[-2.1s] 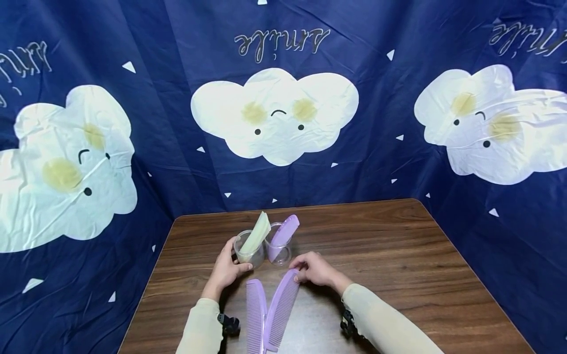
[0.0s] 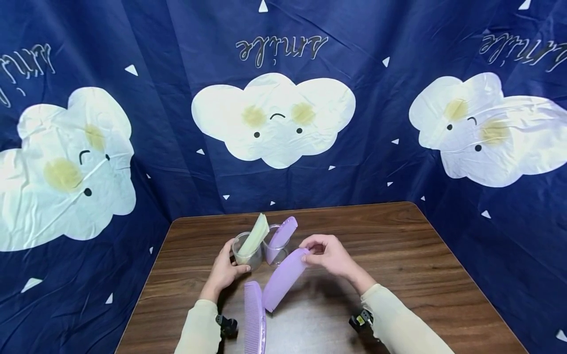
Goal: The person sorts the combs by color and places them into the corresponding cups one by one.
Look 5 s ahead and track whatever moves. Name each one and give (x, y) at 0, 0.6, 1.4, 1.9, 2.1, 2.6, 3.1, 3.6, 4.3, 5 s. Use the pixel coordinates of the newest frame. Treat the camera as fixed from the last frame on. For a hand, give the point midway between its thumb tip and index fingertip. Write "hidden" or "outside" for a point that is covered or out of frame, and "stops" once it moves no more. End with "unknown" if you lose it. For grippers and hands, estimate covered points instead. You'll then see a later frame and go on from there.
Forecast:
purple comb: (284, 279) (291, 253) (297, 228) (294, 224) (292, 225) (289, 228) (284, 234) stops
right hand: (294, 255) (305, 236) (313, 217) (309, 212) (304, 212) (299, 214) (291, 217) (287, 220) (285, 222) (274, 240)

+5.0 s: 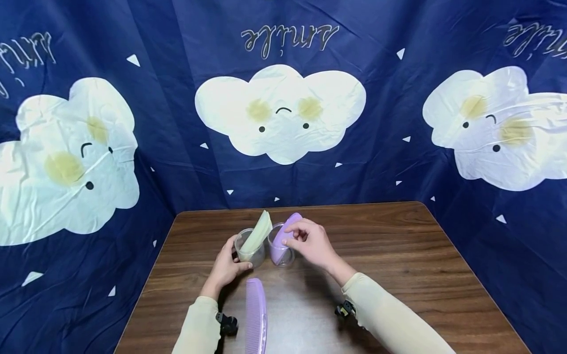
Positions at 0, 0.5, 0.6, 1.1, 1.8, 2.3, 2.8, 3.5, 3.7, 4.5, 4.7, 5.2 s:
purple comb: (256, 317) (256, 317) (256, 317) (256, 317) (256, 320) (256, 321) (255, 324) (258, 320) (261, 314) (265, 298) (268, 290) (278, 271)
right hand: (277, 238) (259, 264) (258, 267) (249, 283) (242, 290) (242, 292) (245, 294) (255, 283) (258, 278) (267, 264) (272, 256) (286, 237)

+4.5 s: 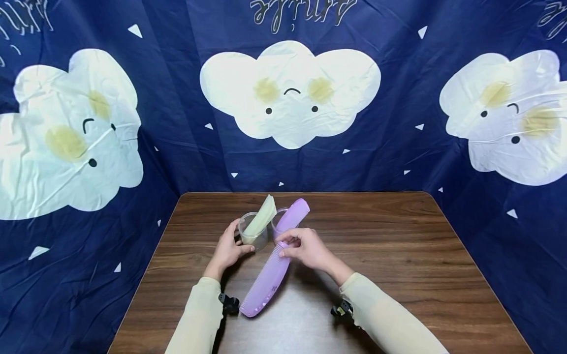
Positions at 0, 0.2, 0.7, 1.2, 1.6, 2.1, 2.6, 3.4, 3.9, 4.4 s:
purple comb: (268, 281) (270, 273) (281, 256) (293, 235) (303, 220) (308, 210) (304, 208) (298, 212) (294, 216) (292, 219)
right hand: (270, 248) (275, 241) (290, 222) (304, 205) (317, 193) (322, 186) (317, 188) (302, 189) (296, 191) (292, 193)

